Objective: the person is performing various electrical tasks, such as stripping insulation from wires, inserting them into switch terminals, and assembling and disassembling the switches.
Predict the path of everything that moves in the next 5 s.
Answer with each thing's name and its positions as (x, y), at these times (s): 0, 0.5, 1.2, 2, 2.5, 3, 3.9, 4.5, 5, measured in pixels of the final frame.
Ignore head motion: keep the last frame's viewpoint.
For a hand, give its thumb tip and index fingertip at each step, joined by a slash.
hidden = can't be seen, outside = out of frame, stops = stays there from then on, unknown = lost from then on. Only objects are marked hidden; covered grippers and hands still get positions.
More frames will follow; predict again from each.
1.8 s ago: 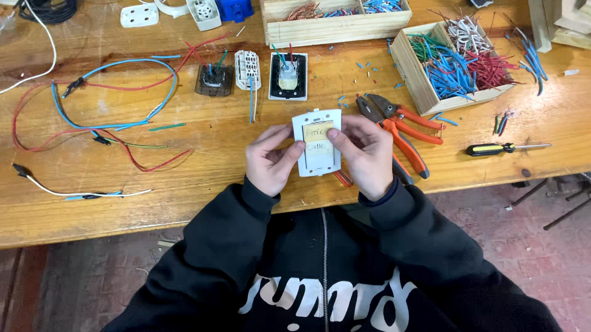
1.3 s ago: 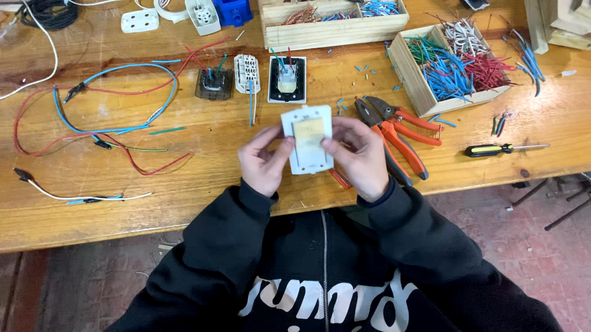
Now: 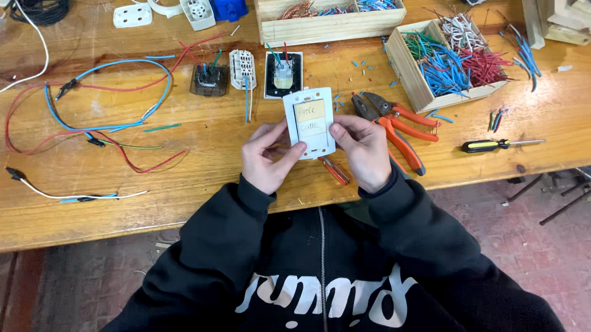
white switch with blue wires: (309, 124) (302, 129) (296, 138) (282, 126) (286, 132) (289, 120) (293, 134) (305, 112) (291, 123)
left hand: (305, 146)/(287, 115) (296, 137)/(281, 116) (281, 129)/(282, 135) (291, 139)/(257, 104) (280, 136)/(263, 103) (270, 123)/(274, 108) (276, 129)/(277, 120) (295, 140)/(287, 118) (272, 132)/(293, 133)
right hand: (328, 122)/(325, 118) (320, 129)/(318, 123) (314, 138)/(312, 134) (316, 135)/(315, 129) (312, 140)/(311, 127) (315, 139)/(316, 120) (307, 153)/(312, 133) (314, 138)/(318, 118) (317, 145)/(320, 122)

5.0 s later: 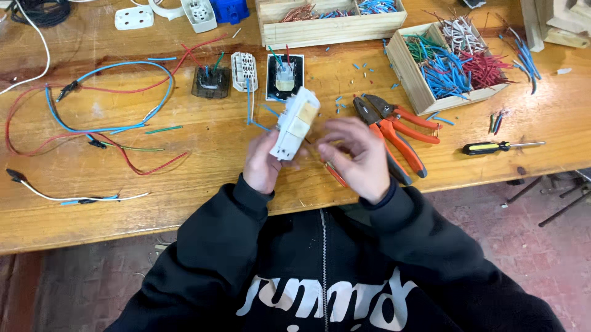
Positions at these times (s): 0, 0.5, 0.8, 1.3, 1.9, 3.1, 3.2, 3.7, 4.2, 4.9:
white switch with blue wires: (295, 124) (307, 125) (333, 111) (333, 68) (337, 75) stops
orange-handled screwdriver: (330, 166) (330, 166) (330, 166) (330, 166) (325, 157) (386, 146) (369, 141) (343, 145) stops
orange and grey pliers: (383, 127) (383, 127) (383, 127) (383, 127) (383, 127) (370, 129) (373, 127) (366, 131) stops
orange wire stripper: (394, 113) (394, 113) (394, 113) (394, 113) (394, 113) (394, 113) (394, 113) (394, 118) (406, 132) hidden
left hand: (276, 133)/(296, 134) (323, 151)/(290, 108) (320, 152)/(303, 118) (329, 172)/(323, 157) (315, 158)/(313, 150) (327, 179)/(320, 157) (327, 178)/(321, 157) (324, 179)/(319, 158) (313, 151)/(311, 142) (309, 113)/(310, 114)
right hand: (321, 147)/(324, 123) (317, 141)/(325, 117) (347, 112)/(346, 107) (342, 62)/(348, 59) (325, 165)/(331, 154) (384, 149)/(389, 139) (367, 145)/(373, 140) (390, 122)/(395, 117) (400, 147)/(422, 131) (346, 106)/(346, 112)

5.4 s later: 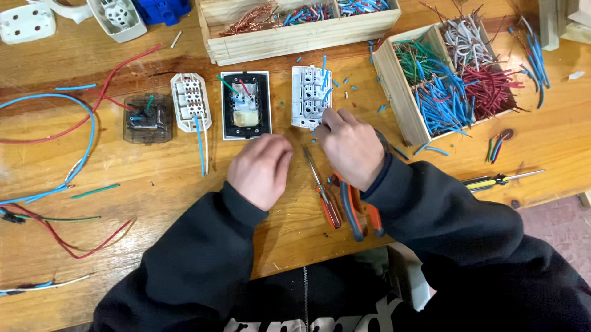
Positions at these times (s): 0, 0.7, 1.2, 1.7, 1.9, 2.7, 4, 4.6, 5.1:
left hand: (288, 153)/(288, 152) (259, 130)/(289, 131) (248, 134)/(284, 129) (247, 132)/(283, 128) (248, 133)/(284, 129) (247, 132)/(284, 128) (246, 137)/(287, 134) stops
right hand: (326, 136)/(326, 139) (321, 137)/(321, 136) (304, 142)/(305, 144) (313, 129)/(317, 137) (317, 128)/(319, 134) (327, 139)/(326, 126) (339, 87)/(337, 88) (310, 141)/(314, 141) (316, 109)/(340, 93)

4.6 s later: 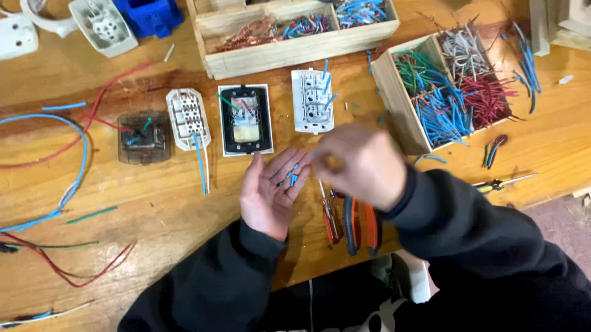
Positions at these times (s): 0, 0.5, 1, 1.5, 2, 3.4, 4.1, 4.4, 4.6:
white switch with blue wires: (313, 101) (312, 101) (287, 111) stops
bunch of small blue insulation scraps: (291, 176) (290, 177) (290, 177) (292, 178) (323, 160) (307, 162) stops
square wooden box of sorted colored wires: (441, 88) (441, 88) (441, 88) (450, 83) (464, 73) stops
left hand: (256, 153)/(293, 147) (256, 156)/(293, 149) (258, 156)/(293, 149) (259, 159)/(293, 151) (294, 137)/(327, 136) (277, 141)/(312, 139) stops
right hand: (317, 158)/(321, 159) (322, 125)/(346, 109) (310, 124)/(312, 106) (379, 104)/(383, 97) (371, 71)/(360, 57) (342, 121)/(335, 114) (383, 114)/(376, 116) (377, 117)/(377, 118) (368, 100)/(368, 101)

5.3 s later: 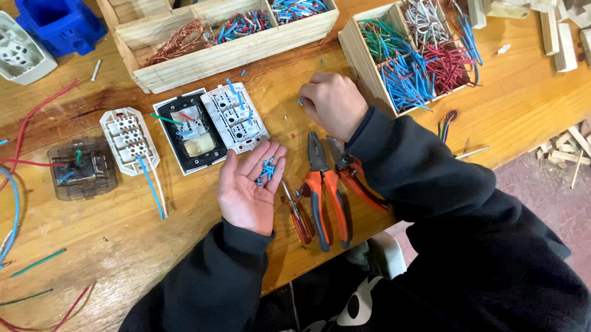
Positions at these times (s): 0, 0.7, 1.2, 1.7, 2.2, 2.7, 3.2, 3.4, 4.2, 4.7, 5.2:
right hand: (310, 98)/(302, 99) (283, 119)/(282, 119) (285, 133)/(287, 131) (293, 194)/(302, 186) (262, 165)/(263, 162) (304, 104)/(299, 103) (305, 98)/(305, 98) (305, 95)/(308, 100) (280, 112)/(281, 114) (286, 114)/(286, 114) (303, 92)/(296, 88)

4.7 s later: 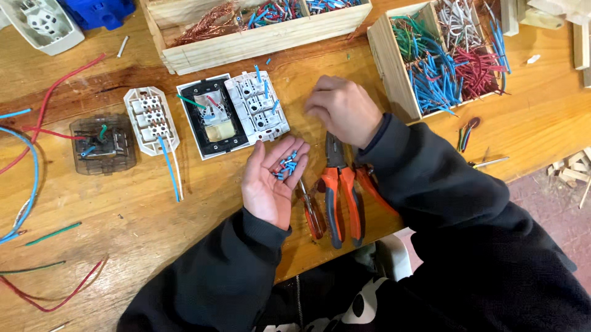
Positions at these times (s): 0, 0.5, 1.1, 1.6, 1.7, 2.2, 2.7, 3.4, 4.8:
right hand: (308, 109)/(308, 109) (329, 88)/(321, 83) (281, 157)/(275, 153) (278, 67)/(263, 54) (280, 67)/(273, 66) (302, 151)/(305, 148) (349, 99)/(354, 106) (355, 61)/(352, 56) (301, 163)/(300, 162)

